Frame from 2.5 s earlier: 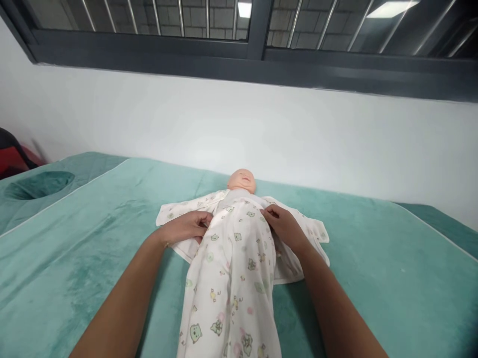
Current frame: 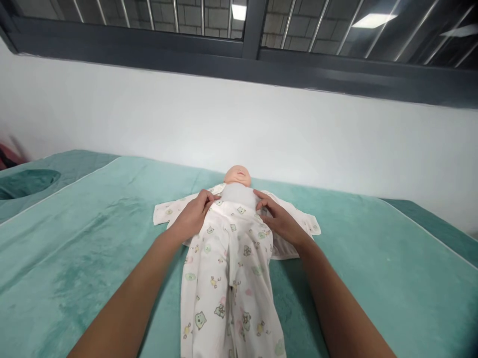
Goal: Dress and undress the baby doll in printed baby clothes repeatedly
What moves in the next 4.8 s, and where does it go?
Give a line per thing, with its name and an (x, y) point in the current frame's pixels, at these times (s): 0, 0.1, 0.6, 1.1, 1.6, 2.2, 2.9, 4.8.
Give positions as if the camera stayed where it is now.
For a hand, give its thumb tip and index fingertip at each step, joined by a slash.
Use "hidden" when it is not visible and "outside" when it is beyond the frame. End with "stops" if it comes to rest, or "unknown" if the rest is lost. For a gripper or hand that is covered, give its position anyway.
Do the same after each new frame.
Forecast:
printed white baby pants: (230, 272) (230, 271) (235, 258) (234, 257) (234, 263) (231, 268) (230, 280) (231, 295)
left hand: (215, 200)/(213, 205) (216, 194)/(214, 198) (223, 190)/(222, 192) (218, 186)/(216, 190) (215, 198)/(222, 192) outside outside outside
right hand: (260, 217)/(259, 215) (259, 217)/(259, 218) (259, 196)/(261, 200) (255, 193)/(259, 199) (265, 208)/(261, 196) outside outside (316, 354)/(311, 355)

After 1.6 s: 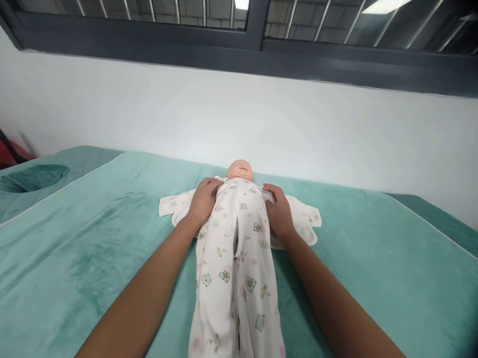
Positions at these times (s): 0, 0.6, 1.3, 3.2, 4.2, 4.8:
printed white baby pants: (237, 254) (233, 257) (232, 268) (233, 281) (235, 238) (237, 239)
left hand: (218, 191)/(225, 185) outside/(205, 343) outside outside/(111, 341) (225, 184)/(227, 185) (222, 178)/(221, 181)
right hand: (267, 201)/(263, 190) (225, 357)/outside outside (314, 334)/(309, 336) (253, 185)/(256, 192) (260, 184)/(263, 188)

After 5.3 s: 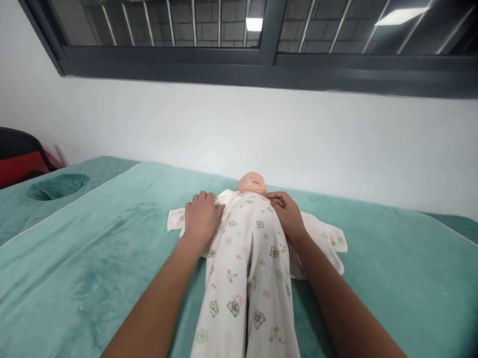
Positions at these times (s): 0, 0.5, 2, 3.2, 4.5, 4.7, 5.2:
printed white baby shirt: (224, 202) (234, 217) (241, 218) (258, 233) (254, 216) stops
left hand: (221, 205)/(215, 202) (242, 218)/(250, 207) (246, 284)/(241, 284) (253, 232)/(258, 210) (272, 262)/(281, 273) (263, 253)/(282, 262) (255, 240)/(268, 252)
right hand: (271, 202)/(268, 197) (264, 201)/(260, 187) (264, 201)/(257, 199) (307, 213)/(316, 224) (272, 204)/(279, 215) (271, 187)/(275, 197) (262, 190)/(264, 196)

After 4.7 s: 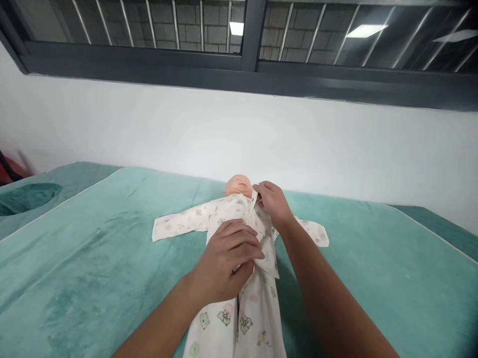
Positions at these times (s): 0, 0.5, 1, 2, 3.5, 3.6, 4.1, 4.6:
printed white baby shirt: (240, 214) (239, 217) (242, 234) (241, 240) stops
left hand: (249, 255)/(267, 262) (240, 243)/(253, 254) (243, 194)/(243, 198) (243, 195)/(243, 197) (244, 197)/(246, 189) (242, 198)/(245, 190) stops
right hand: (256, 189)/(260, 198) (249, 192)/(250, 198) (249, 194)/(248, 197) (246, 196)/(244, 196) stops

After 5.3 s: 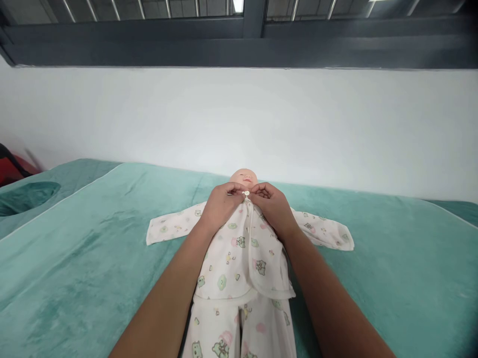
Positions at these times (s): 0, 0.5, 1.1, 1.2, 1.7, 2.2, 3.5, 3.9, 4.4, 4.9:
left hand: (245, 195)/(250, 193) (238, 190)/(242, 192) (250, 201)/(251, 210) (255, 206)/(252, 212) (250, 200)/(249, 205) (252, 203)/(247, 205) (250, 197)/(251, 197) (249, 196)/(249, 198) (244, 198)/(250, 193) (234, 199)/(252, 192)
right hand: (250, 195)/(251, 194) (258, 187)/(264, 197) (260, 202)/(267, 212) (260, 201)/(265, 211) (256, 201)/(255, 205) (254, 208)/(254, 205) (254, 204)/(251, 206) (255, 203)/(252, 208) (264, 191)/(261, 191) (263, 196)/(254, 196)

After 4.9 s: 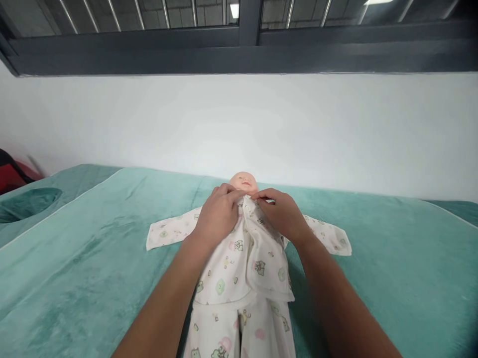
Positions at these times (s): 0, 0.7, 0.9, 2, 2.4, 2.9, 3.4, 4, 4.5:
printed white baby shirt: (244, 249) (244, 249) (244, 249) (241, 253) (245, 261) stops
left hand: (232, 203)/(251, 196) (235, 202)/(245, 200) (235, 201)/(245, 201) (239, 233)/(247, 234) (249, 242)/(249, 247) (253, 240)/(251, 241) (256, 241)/(248, 244) (247, 246)/(244, 242) (245, 240)/(245, 236)
right hand: (261, 200)/(252, 200) (255, 202)/(251, 213) (255, 204)/(249, 212) (256, 243)/(263, 258) (263, 242)/(260, 246) (261, 246)/(258, 240) (253, 255)/(250, 240) (263, 247)/(256, 238) (249, 251)/(256, 256)

